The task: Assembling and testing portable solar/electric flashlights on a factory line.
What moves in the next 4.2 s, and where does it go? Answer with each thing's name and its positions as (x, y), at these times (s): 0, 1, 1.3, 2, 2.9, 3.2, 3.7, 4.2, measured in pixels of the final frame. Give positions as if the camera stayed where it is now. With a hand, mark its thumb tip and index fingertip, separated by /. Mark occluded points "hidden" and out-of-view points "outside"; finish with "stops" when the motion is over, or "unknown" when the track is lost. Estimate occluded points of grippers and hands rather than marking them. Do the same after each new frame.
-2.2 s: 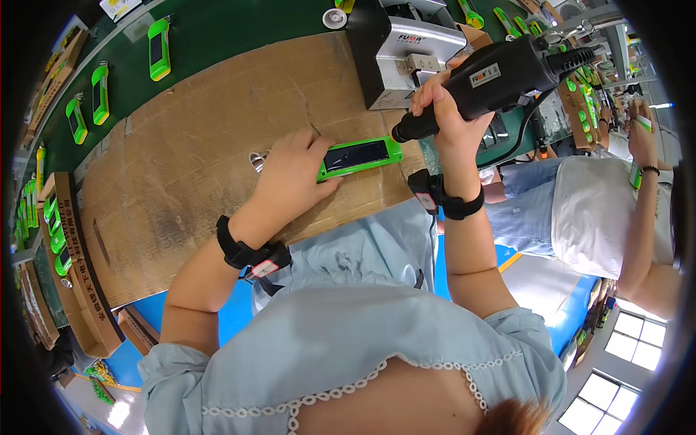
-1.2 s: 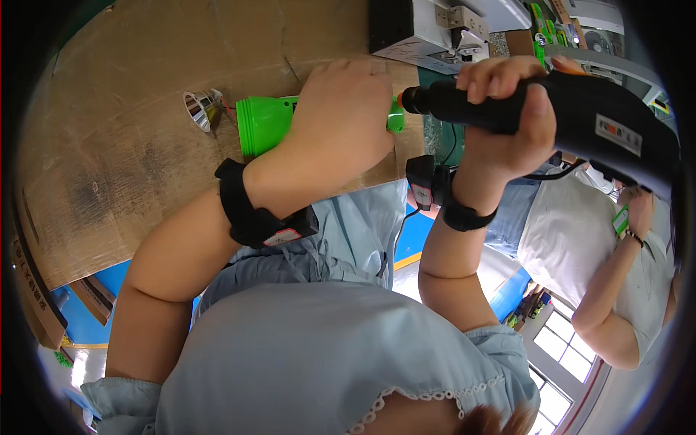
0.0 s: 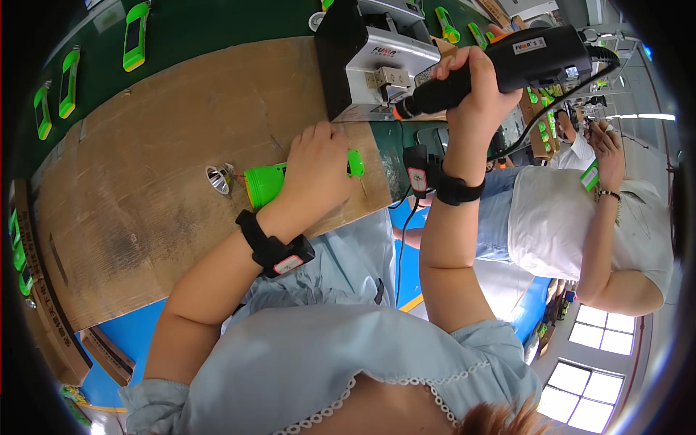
black electric screwdriver: (500, 69) (475, 144) (473, 143) (491, 63) (433, 117) (407, 95) (358, 64) (428, 130)
left hand: (349, 170)/(344, 147) (348, 173)/(347, 146) (350, 171)/(348, 144) (282, 193)/(272, 162) (291, 191)/(281, 160) stops
right hand: (476, 51)/(491, 29) (416, 132)/(441, 109) (418, 132)/(442, 110) (469, 42)/(489, 27) (376, 100)/(411, 49) (338, 95)/(368, 43) (279, 99)/(297, 48) (396, 123)/(418, 49)

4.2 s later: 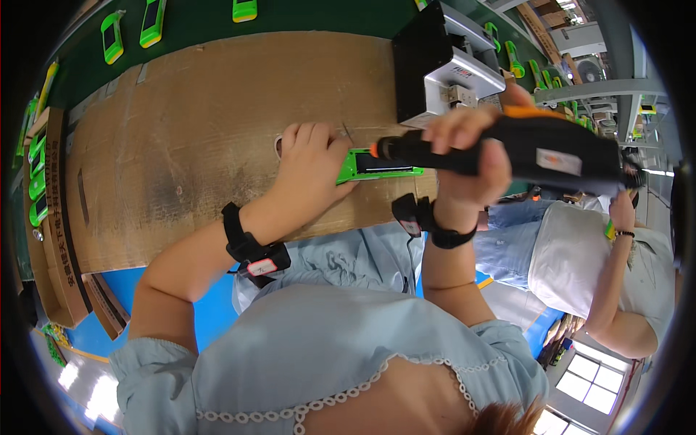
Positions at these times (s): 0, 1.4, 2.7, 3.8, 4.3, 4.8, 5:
black electric screwdriver: (511, 152) (556, 116) (492, 196) (461, 184) (539, 217) (512, 235) (512, 243)
green and yellow solar flashlight: (364, 164) (372, 165) (358, 165) (362, 161) (376, 169) (379, 3) (402, 7)
left hand: (353, 180)/(349, 147) (355, 180)/(353, 148) (355, 180)/(354, 150) (356, 182)/(356, 148) (335, 192)/(340, 159) (369, 27)/(342, 6) (307, 9)/(274, 2)
right hand: (491, 140)/(512, 84) (547, 89)/(564, 80) (445, 172)/(492, 122) (454, 177)/(486, 121) (521, 212)/(545, 163) (473, 221)/(507, 197) (472, 228)/(505, 207)

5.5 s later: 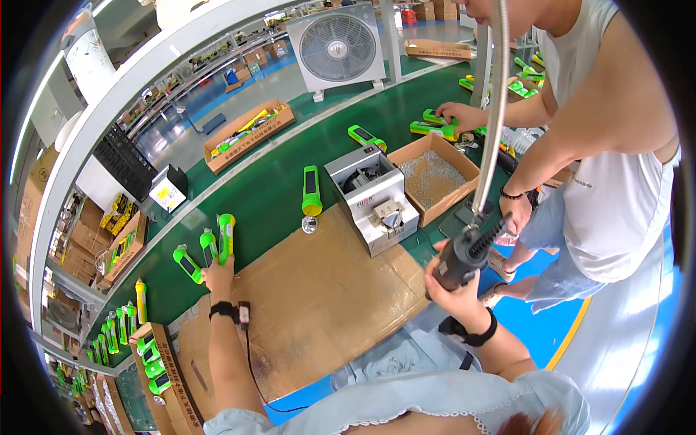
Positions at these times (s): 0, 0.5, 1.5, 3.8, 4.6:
black electric screwdriver: (462, 259) (450, 240) (459, 266) (577, 13) (577, 13)
green and yellow solar flashlight: (226, 237) (264, 305) (340, 281) (354, 289) (329, 283)
green and yellow solar flashlight: (210, 250) (239, 309) (238, 316) stops
left hand: (233, 258)/(218, 260) (281, 338)/(257, 340) (339, 295)/(356, 281) (354, 304)/(342, 281) (442, 336)/(439, 335)
right hand: (425, 278)/(437, 247) (407, 265)/(419, 231) (412, 281)/(427, 246) (409, 285)/(412, 279) (459, 136)/(464, 136)

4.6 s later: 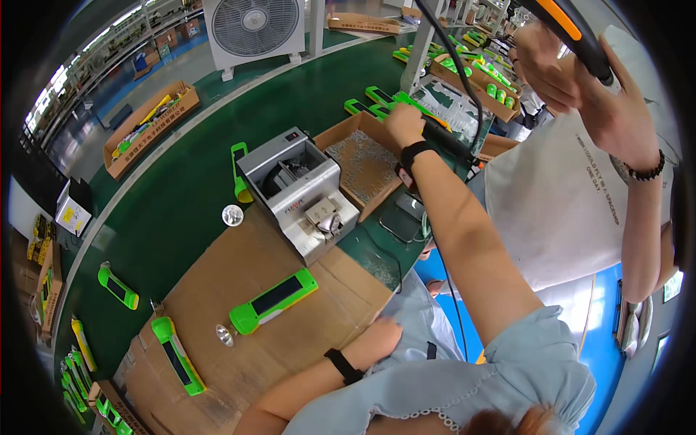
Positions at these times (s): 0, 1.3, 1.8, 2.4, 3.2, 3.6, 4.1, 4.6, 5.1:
green and yellow solar flashlight: hidden (394, 110) (361, 82) (318, 235) (284, 274) (275, 290) (297, 307) (321, 304) (367, 305)
green and yellow solar flashlight: hidden (406, 110) (404, 83) (389, 205) (369, 258) (383, 257) (388, 294) (387, 303) (438, 322)
left hand: (398, 333)/(395, 332) (421, 361)/(418, 354) (414, 322)/(419, 315) (280, 285)/(299, 230) (253, 293)/(302, 231) (221, 282)/(297, 255) (254, 297)/(319, 281) (284, 291)/(337, 276) (374, 290)/(381, 287)
right hand: (392, 115)/(396, 114) (384, 102)/(399, 89) (361, 102)/(371, 85) (333, 304)/(327, 232) (399, 285)/(346, 255) (424, 258)/(347, 265) (433, 309)/(362, 294) (412, 303)/(358, 302) (442, 321)/(417, 306)

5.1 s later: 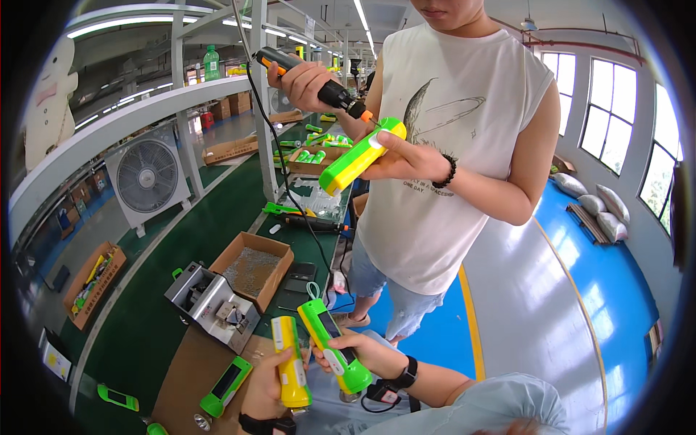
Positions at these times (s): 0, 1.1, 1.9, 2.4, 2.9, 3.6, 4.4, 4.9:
green and yellow solar flashlight: (290, 362) (278, 399) (276, 398) (276, 397) (276, 398) (275, 398) (270, 389) (269, 382)
green and yellow solar flashlight: (334, 346) (301, 381) (301, 380) (301, 380) (301, 381) (300, 380) (299, 379) (298, 374)
left hand: (287, 349)/(296, 346) (263, 385)/(283, 389) (262, 386)/(278, 385) stops
right hand: (331, 342)/(315, 343) (284, 378)/(283, 378) (287, 378)/(288, 377) (288, 379)/(288, 381) (288, 379)/(287, 381) (287, 379)/(287, 381) (286, 379)/(288, 385) (290, 376)/(287, 379)

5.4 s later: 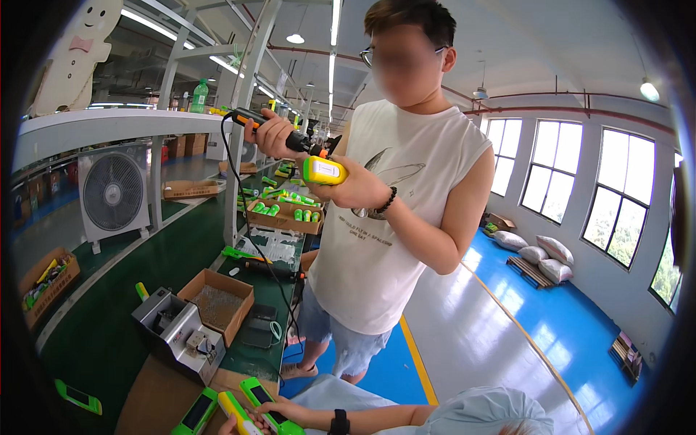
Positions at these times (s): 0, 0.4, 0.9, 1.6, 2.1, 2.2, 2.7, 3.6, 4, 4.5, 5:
green and yellow solar flashlight: (242, 420) (247, 425) (248, 428) (248, 426) (249, 431) (251, 423) (258, 415) (239, 423) (238, 425) (239, 423) (256, 421)

